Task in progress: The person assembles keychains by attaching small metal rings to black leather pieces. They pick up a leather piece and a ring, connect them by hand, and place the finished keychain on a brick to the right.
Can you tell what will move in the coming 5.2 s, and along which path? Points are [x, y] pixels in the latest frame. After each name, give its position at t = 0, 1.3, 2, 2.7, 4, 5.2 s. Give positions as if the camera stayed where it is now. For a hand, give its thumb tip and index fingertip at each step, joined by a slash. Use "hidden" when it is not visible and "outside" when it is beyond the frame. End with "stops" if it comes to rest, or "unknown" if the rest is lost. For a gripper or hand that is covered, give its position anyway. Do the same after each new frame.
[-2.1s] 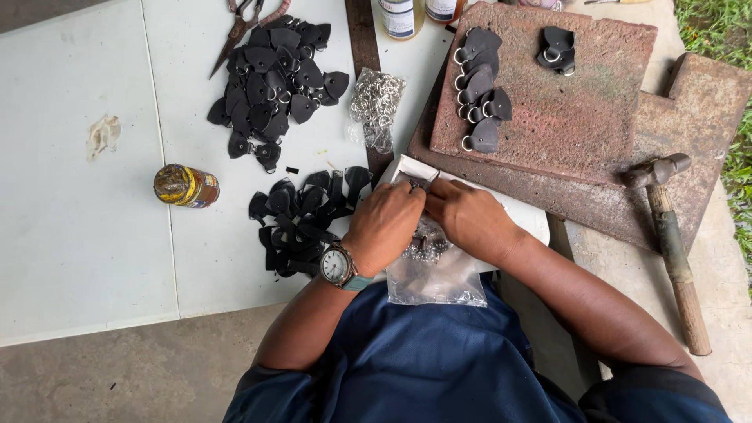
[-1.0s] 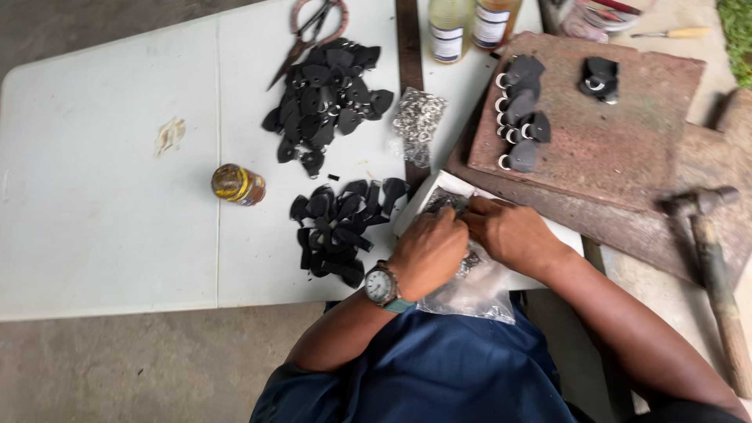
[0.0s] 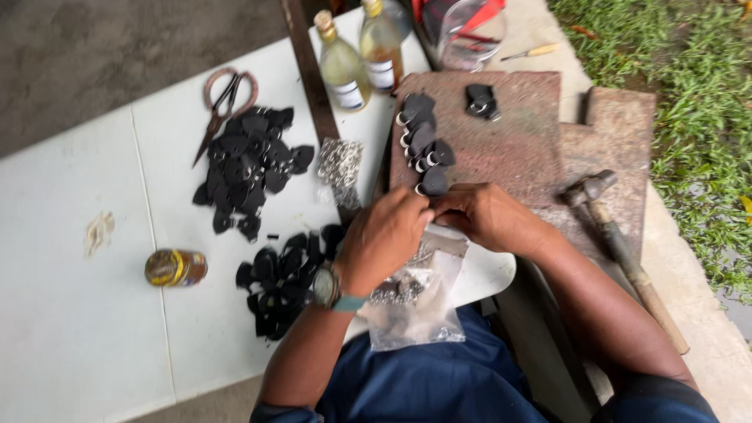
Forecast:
black leather tab with metal ring: [479, 95] [505, 141] [503, 143] [466, 122] [442, 130] [442, 130]
black leather tab with metal ring: [483, 110] [483, 110] [483, 110] [483, 110] [483, 110] [495, 141]
left hand: [427, 220]/[420, 209] [495, 143]/[506, 145] [489, 167]/[493, 159] [459, 129]/[458, 118] [380, 265]/[379, 254] [508, 170]/[494, 151]
right hand: [444, 223]/[440, 215] [523, 153]/[531, 148] [506, 167]/[515, 160] [521, 156]/[535, 142] [402, 256]/[403, 247] [452, 273]/[448, 273]

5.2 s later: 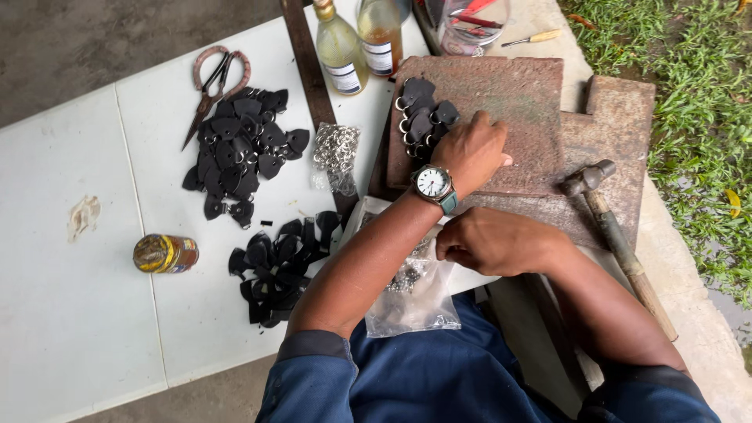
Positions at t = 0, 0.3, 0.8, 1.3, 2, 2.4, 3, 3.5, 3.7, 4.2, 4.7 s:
black leather tab with metal ring: [499, 135] [503, 134] [505, 139] [525, 154] [449, 118] [437, 113] stops
clear plastic bag of rivets: [410, 294] [410, 294] [410, 294] [410, 294] [410, 294] [410, 294] [410, 294] [410, 294] [410, 294] [408, 285] [410, 264]
left hand: [511, 156]/[497, 135] [496, 142]/[494, 140] [482, 147]/[487, 146] [504, 163]/[509, 162] [447, 115]/[444, 115] [375, 199]/[376, 193] [378, 230]/[382, 225] [348, 214]/[347, 213] [357, 240]/[356, 236] [386, 254]/[383, 245] [386, 295]/[378, 299]
right hand: [452, 259]/[447, 259] [516, 189]/[514, 175] [505, 165]/[519, 154] [518, 167]/[558, 131] [507, 156]/[518, 147] [469, 183]/[470, 179] [414, 231]/[414, 229] [408, 246]/[400, 240] [412, 243]/[407, 235] [420, 274]/[403, 256] [438, 252]/[423, 238]

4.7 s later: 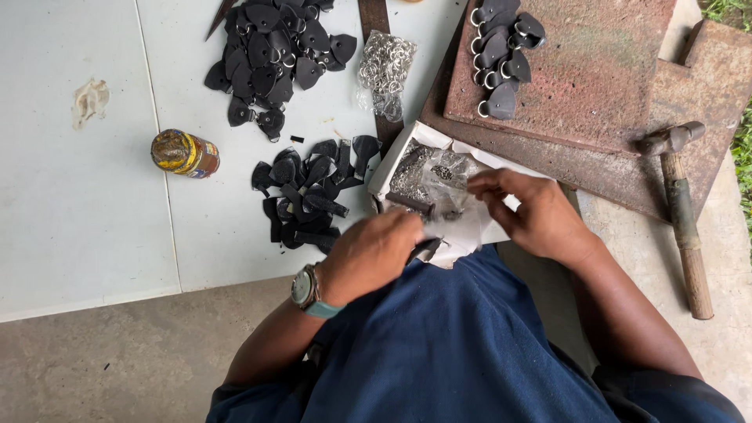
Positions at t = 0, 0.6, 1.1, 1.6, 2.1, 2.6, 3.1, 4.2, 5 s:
clear plastic bag of rivets: [452, 207] [446, 249] [445, 211] [447, 207] [444, 210] [450, 201] [453, 209] [445, 212] [443, 227]
left hand: [419, 236]/[409, 238] [430, 264]/[412, 254] [439, 216]/[426, 213] [437, 212]/[424, 213] [430, 211]/[422, 214] [435, 211]/[425, 213] [441, 226]/[424, 214] [441, 227]/[423, 211] [465, 140]/[450, 127]
right hand: [487, 199]/[473, 181] [461, 243]/[457, 228] [460, 206]/[455, 194] [456, 213]/[455, 191] [457, 206]/[456, 193] [463, 195]/[463, 184] [487, 231]/[476, 219] [464, 212]/[461, 199] [474, 207]/[465, 196]

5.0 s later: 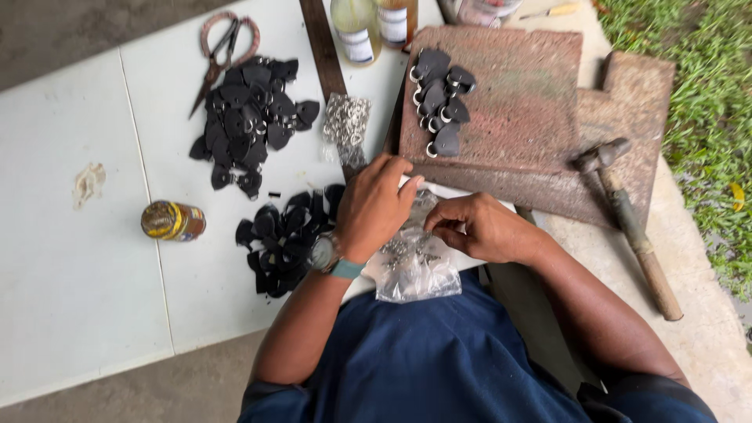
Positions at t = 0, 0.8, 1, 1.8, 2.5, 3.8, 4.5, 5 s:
black leather tab with metal ring: [445, 141] [490, 146] [487, 143] [497, 149] [503, 155] [552, 68] [541, 88] [541, 88]
left hand: [419, 180]/[405, 171] [476, 162]/[483, 147] [471, 160]/[477, 146] [483, 174]/[490, 154] [492, 184]/[500, 164] [468, 167]/[459, 146] [412, 224]/[409, 221] [408, 260]/[401, 243]
right hand: [440, 237]/[430, 228] [520, 156]/[513, 152] [527, 153]/[522, 149] [512, 170]/[554, 123] [511, 178]/[563, 146] [560, 77]/[570, 50] [446, 234]/[441, 225] [425, 238]/[417, 227]

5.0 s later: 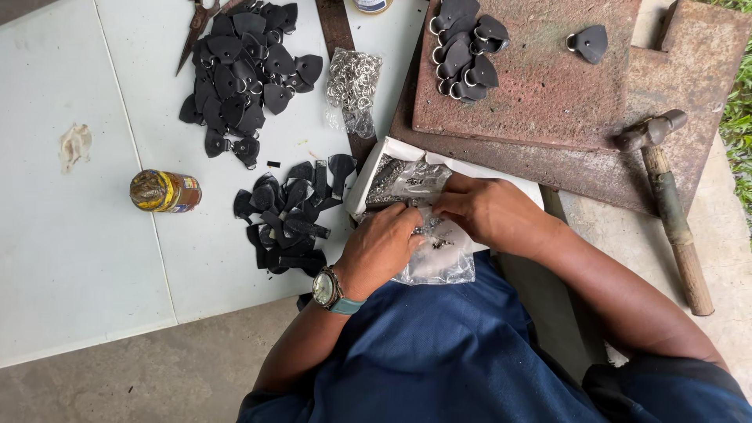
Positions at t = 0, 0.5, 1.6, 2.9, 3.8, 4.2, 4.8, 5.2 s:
black leather tab with metal ring: [469, 90] [469, 90] [469, 90] hidden [550, 97] [561, 103] [555, 146] [556, 187]
left hand: [424, 242]/[417, 224] [423, 238]/[416, 220] [434, 224]/[426, 187] [489, 89]/[476, 71] [539, 127]/[530, 93] [545, 138]/[538, 118] [554, 165]/[555, 139] [563, 203]/[564, 180]
right hand: [444, 220]/[435, 207] [451, 215]/[442, 209] [465, 198]/[452, 190] [508, 173]/[510, 161] [562, 126]/[615, 99] [565, 133]/[635, 99] [553, 164]/[581, 137] [547, 194]/[576, 181]

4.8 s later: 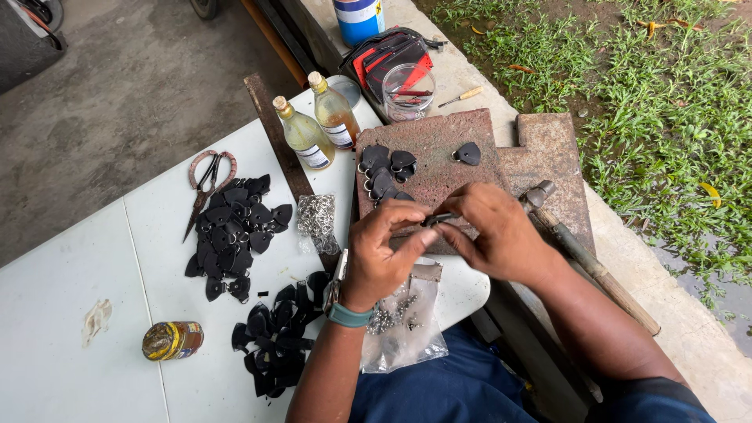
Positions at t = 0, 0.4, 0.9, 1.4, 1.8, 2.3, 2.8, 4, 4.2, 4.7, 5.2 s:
black leather tab with metal ring: [437, 220] [442, 246] [472, 160] [465, 175] [465, 175] [469, 167] [461, 163] [464, 168] [470, 174] [481, 161] [481, 161]
left hand: [433, 231]/[423, 215] [441, 254]/[435, 239] [401, 220]/[393, 208] [396, 319]/[380, 304] [369, 324]/[373, 308] [436, 205]/[431, 190] [455, 171]/[457, 170] [458, 159]/[463, 163] [462, 161]/[458, 164] [415, 212]/[426, 210] [368, 249]/[369, 243]
right hand: [438, 231]/[442, 210] [439, 252]/[445, 238] [478, 161]/[481, 142] [420, 275]/[414, 268] [396, 308]/[390, 293] [473, 175]/[475, 155] [473, 170]/[480, 153] [470, 174]/[468, 147] [478, 175]/[471, 166] [431, 226]/[423, 223] [416, 239]/[408, 235]

